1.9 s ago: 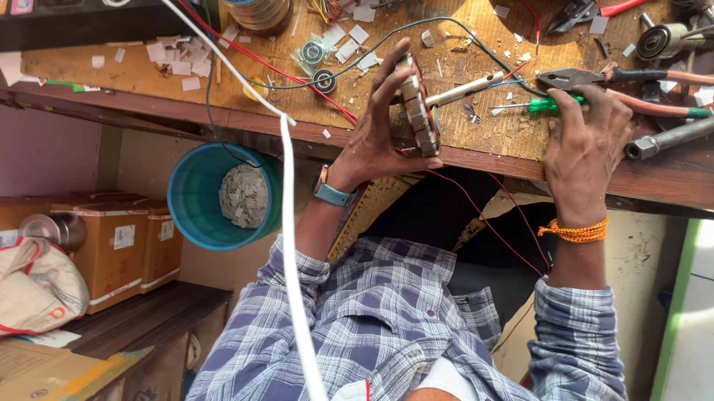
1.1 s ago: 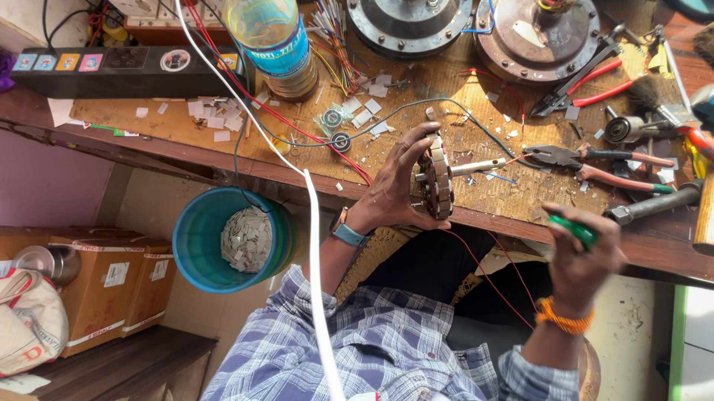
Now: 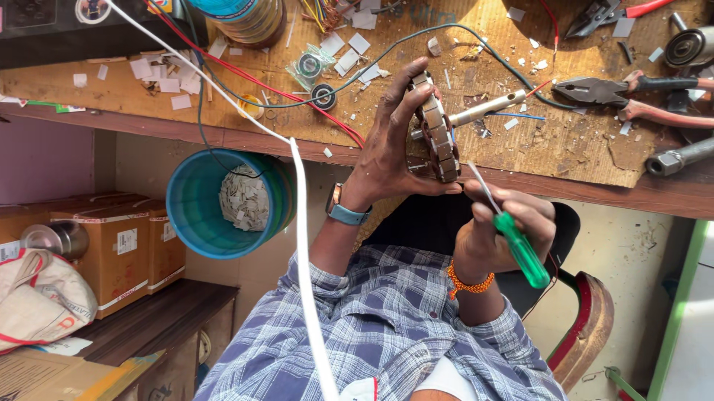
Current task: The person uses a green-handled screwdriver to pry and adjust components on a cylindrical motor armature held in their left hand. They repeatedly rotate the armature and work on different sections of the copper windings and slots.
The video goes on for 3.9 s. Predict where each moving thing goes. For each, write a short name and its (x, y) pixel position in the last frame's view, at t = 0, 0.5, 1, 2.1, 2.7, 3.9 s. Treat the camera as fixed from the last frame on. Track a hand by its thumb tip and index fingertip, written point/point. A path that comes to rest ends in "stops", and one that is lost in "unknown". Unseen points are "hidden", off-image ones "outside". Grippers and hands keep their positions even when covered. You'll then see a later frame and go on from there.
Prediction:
green-handled screwdriver: (509, 228) (507, 219) (475, 231) (486, 228) (509, 225) (472, 228)
motor armature with shaft: (437, 127) (437, 128) (435, 132) (445, 132) (451, 136) (446, 128)
left hand: (460, 195)/(427, 89) (459, 193)/(430, 88) (456, 191)/(424, 91) (461, 192)/(444, 98) (461, 191)/(456, 106) (470, 178)/(441, 97)
right hand: (482, 207)/(518, 205) (477, 199)/(520, 201) (446, 191)/(466, 198) (466, 199)/(486, 201) (480, 195)/(507, 201) (457, 193)/(472, 206)

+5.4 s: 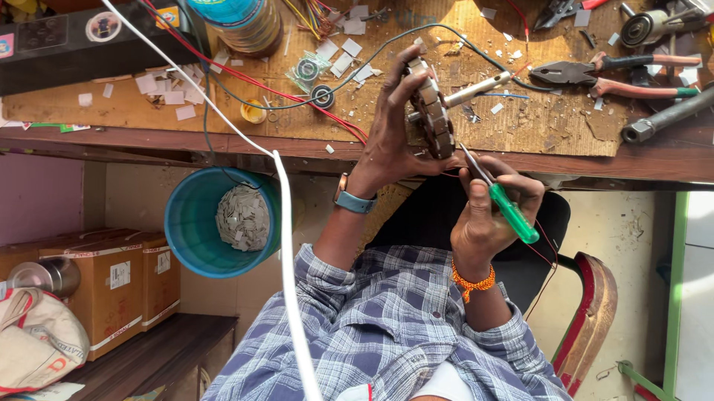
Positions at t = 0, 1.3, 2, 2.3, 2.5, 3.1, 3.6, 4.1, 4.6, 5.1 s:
green-handled screwdriver: (500, 196) (481, 206) (499, 191) (488, 192) (489, 192) (471, 200) (533, 195) (565, 200) (516, 159) (483, 149)
motor armature with shaft: (432, 109) (448, 108) (446, 109) (447, 108) (448, 107) (443, 108) (435, 101) (428, 104) (441, 110) (435, 120)
left hand: (462, 169)/(422, 76) (469, 166)/(443, 81) (468, 164)/(442, 84) (468, 165)/(443, 80) (469, 164)/(446, 79) (469, 170)/(439, 79) (466, 157)/(419, 62) (460, 145)/(390, 65) (458, 135)/(407, 72) (439, 201)/(432, 86)
right hand: (477, 181)/(506, 176) (460, 185)/(482, 187) (472, 171)/(494, 171) (464, 173)/(489, 175) (468, 173)/(495, 174) (450, 173)/(471, 172) (518, 189)/(533, 178) (556, 197)/(562, 175) (539, 159)/(516, 133) (507, 149)/(483, 127)

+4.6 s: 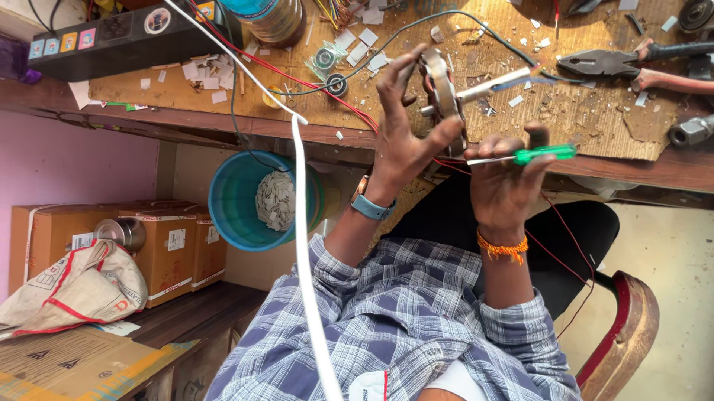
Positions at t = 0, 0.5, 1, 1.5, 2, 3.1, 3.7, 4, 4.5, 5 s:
green-handled screwdriver: (524, 157) (493, 146) (519, 202) (509, 179) (484, 183) (515, 194) (514, 201) (555, 179) (529, 184) (539, 160)
left hand: (456, 127)/(409, 62) (434, 193)/(427, 75) (471, 169)/(426, 75) (476, 162)/(434, 71) (478, 165)/(436, 72) (472, 165)/(429, 65) (472, 166)/(429, 63) (473, 164)/(430, 60) (472, 165)/(425, 60) (470, 162)/(432, 59)
right hand: (549, 158)/(527, 130) (518, 147)/(495, 123) (494, 206)/(543, 184) (485, 170)/(528, 160) (456, 164)/(478, 158) (497, 188)/(519, 175) (504, 204)/(530, 182) (556, 184)/(582, 159) (520, 189)/(555, 163) (508, 141)/(527, 128)

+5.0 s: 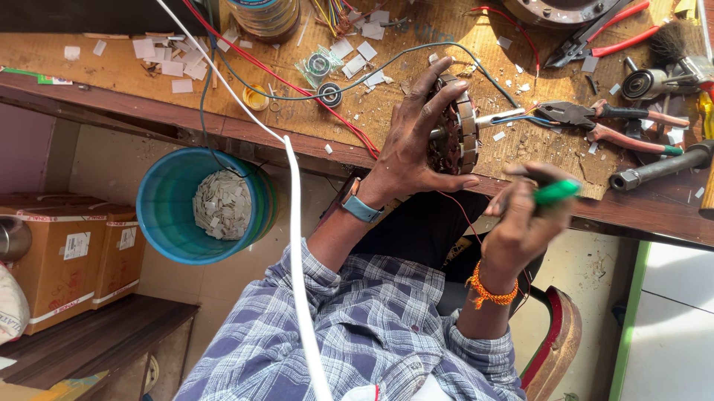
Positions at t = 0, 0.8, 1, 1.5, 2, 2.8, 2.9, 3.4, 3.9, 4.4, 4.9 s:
green-handled screwdriver: (549, 194) (494, 147) (494, 147) (494, 149) (491, 146) (492, 151) (491, 150) (488, 156) (460, 154) (573, 169) (616, 227)
motor armature with shaft: (457, 126) (456, 119) (456, 119) (460, 117) (455, 120) (457, 119) (457, 118) (443, 134) (415, 151) (433, 133) (450, 133)
left hand: (476, 186)/(460, 86) (473, 169)/(452, 112) (473, 165)/(450, 108) (470, 165)/(456, 112) (469, 165)/(434, 104) (470, 171)/(453, 121) (469, 169)/(452, 122) (435, 168)/(411, 97) (396, 173)/(418, 125) (434, 141)/(413, 87) (453, 152)/(455, 106)
right hand: (527, 174)/(534, 162) (455, 141)/(476, 114) (453, 140)/(477, 113) (452, 141)/(480, 115) (445, 140)/(474, 115) (448, 146)/(477, 117) (448, 145)/(478, 117) (445, 160)/(468, 117) (431, 168)/(436, 132) (610, 163)/(556, 143) (613, 224)/(584, 202)

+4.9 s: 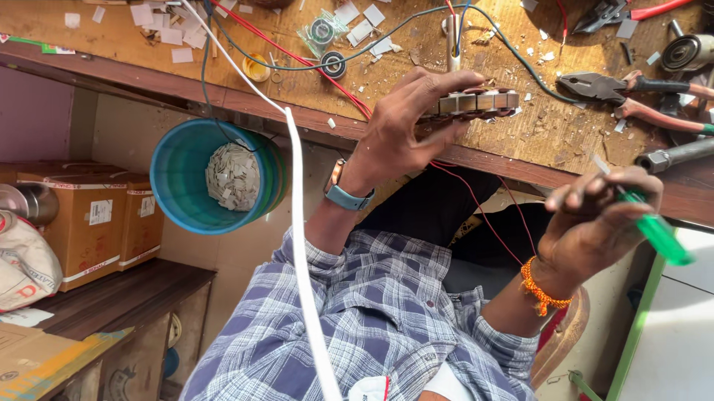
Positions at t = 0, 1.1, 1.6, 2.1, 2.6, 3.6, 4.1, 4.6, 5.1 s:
green-handled screwdriver: (644, 214) (597, 139) (587, 136) (585, 137) (577, 134) (561, 155) (564, 135) (533, 181) (515, 196)
motor armature with shaft: (469, 105) (473, 118) (468, 119) (466, 120) (462, 119) (464, 107) (467, 117) (464, 120) (461, 113)
left hand: (470, 126)/(477, 73) (467, 149)/(480, 95) (466, 148)/(478, 95) (464, 144)/(476, 96) (463, 140)/(473, 95) (462, 132)/(469, 83) (464, 140)/(474, 97) (461, 138)/(472, 103) (459, 133)/(468, 92)
right hand: (642, 212)/(610, 185) (531, 127)/(537, 133) (516, 123)/(524, 132) (516, 123)/(524, 131) (514, 120)/(523, 126) (500, 119)/(513, 124) (488, 113)/(508, 122) (481, 134)/(499, 141) (484, 156)/(504, 149)

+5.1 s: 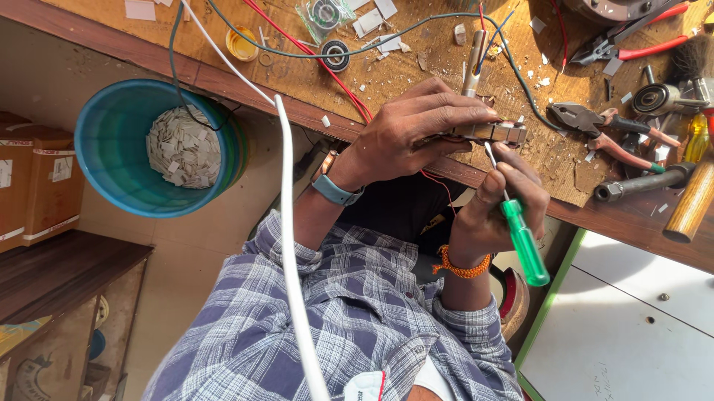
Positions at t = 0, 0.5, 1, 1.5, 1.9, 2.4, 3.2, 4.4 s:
green-handled screwdriver: (515, 217) (587, 171) (580, 155) (580, 157) (579, 161) (590, 160) (598, 153) (553, 194)
right hand: (493, 176)/(508, 170) (549, 159)/(534, 154) (526, 138)/(521, 149) (523, 138)/(520, 148) (523, 143)/(520, 151) (542, 145)/(531, 150) (518, 142)/(533, 148) (492, 150)/(509, 166)

